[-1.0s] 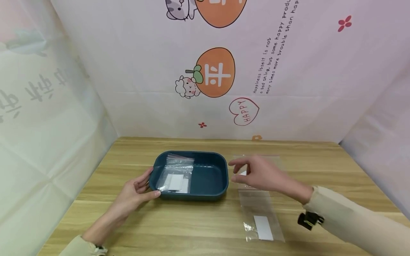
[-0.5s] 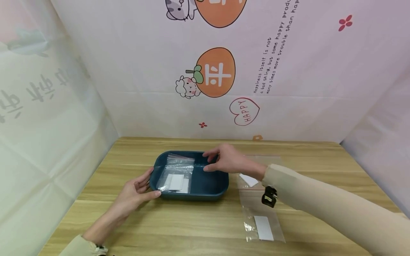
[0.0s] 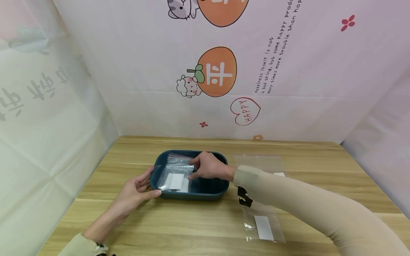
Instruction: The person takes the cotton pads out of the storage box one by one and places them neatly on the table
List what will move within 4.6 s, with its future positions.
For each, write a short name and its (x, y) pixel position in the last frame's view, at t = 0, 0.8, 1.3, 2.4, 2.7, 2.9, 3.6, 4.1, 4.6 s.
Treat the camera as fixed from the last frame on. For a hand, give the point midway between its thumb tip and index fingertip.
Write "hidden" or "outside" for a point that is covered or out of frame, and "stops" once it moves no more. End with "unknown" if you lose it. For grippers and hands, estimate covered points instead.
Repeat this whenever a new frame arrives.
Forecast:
clear zip bag with white cotton pad: (176, 178) (175, 178) (174, 177) (190, 160) (203, 158) (211, 162) (257, 188) (280, 210) (290, 218)
right hand: (192, 172) (192, 175) (185, 168) (194, 156) (207, 155) (217, 158) (263, 183) (290, 204) (297, 210)

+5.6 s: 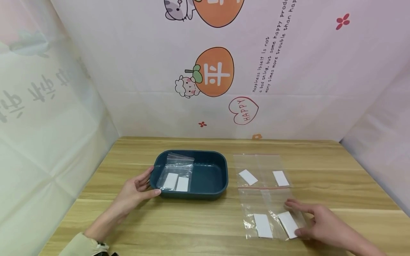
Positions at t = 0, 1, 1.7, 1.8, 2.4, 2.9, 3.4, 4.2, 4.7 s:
right hand: (293, 217) (285, 195) (212, 167) (202, 167) (192, 173) (192, 175) (191, 174) (189, 169) (179, 172)

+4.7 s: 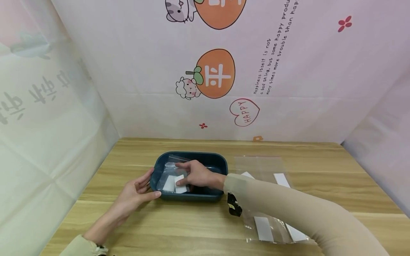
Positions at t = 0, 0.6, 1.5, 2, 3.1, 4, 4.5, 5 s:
clear zip bag with white cotton pad: (176, 178) (191, 168) (252, 175) (297, 197) (334, 222) (335, 224) (332, 232) (332, 232)
right hand: (179, 174) (193, 160) (251, 167) (296, 184) (330, 210) (328, 213) (316, 200) (261, 177)

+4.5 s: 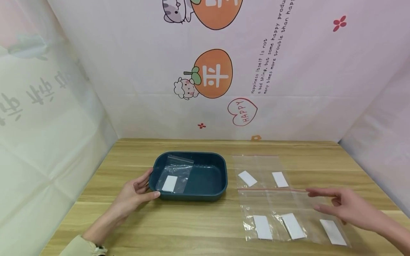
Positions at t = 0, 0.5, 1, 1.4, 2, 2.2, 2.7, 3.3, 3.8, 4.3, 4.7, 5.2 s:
small clear zip bag with white cotton pad: (176, 175) (176, 175) (176, 175) (176, 175) (175, 175) (175, 175) (173, 175) (172, 172) (170, 175) (175, 173) (190, 166) (210, 159)
right hand: (313, 198) (258, 176) (201, 167) (190, 174) (186, 177) (186, 177) (185, 173) (177, 170) (178, 172) (182, 170) (195, 161) (216, 152)

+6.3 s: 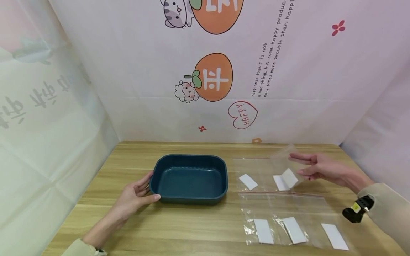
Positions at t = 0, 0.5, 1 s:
small clear zip bag with white cotton pad: (289, 168) (296, 173) (298, 175)
right hand: (299, 163) (306, 169) (307, 171)

